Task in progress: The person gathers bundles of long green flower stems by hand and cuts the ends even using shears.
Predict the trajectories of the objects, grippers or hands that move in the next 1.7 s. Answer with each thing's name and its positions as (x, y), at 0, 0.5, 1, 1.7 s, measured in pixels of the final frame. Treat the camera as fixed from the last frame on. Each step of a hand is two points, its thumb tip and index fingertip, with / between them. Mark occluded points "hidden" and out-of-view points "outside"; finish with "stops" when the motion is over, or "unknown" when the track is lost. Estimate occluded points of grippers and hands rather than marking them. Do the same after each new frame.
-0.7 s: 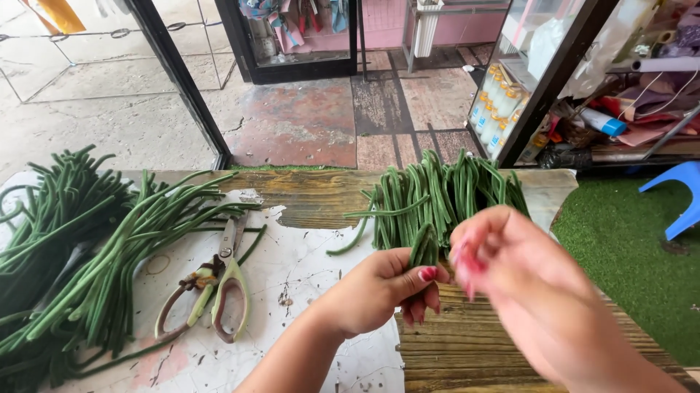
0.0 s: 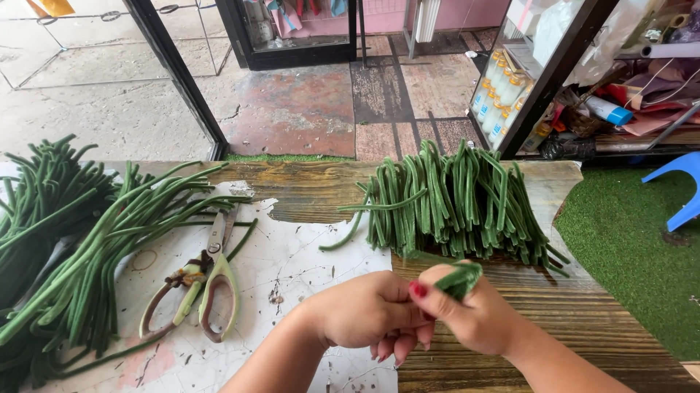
small folded bunch of green stems: (455, 283) (447, 282) (454, 263) (464, 256)
left hand: (430, 312)/(422, 341) (413, 261)/(412, 251) (415, 267)/(427, 264) (422, 265)/(434, 250)
right hand: (415, 287)/(432, 322) (414, 284)/(408, 310) (426, 253)/(426, 290) (440, 243)/(439, 275)

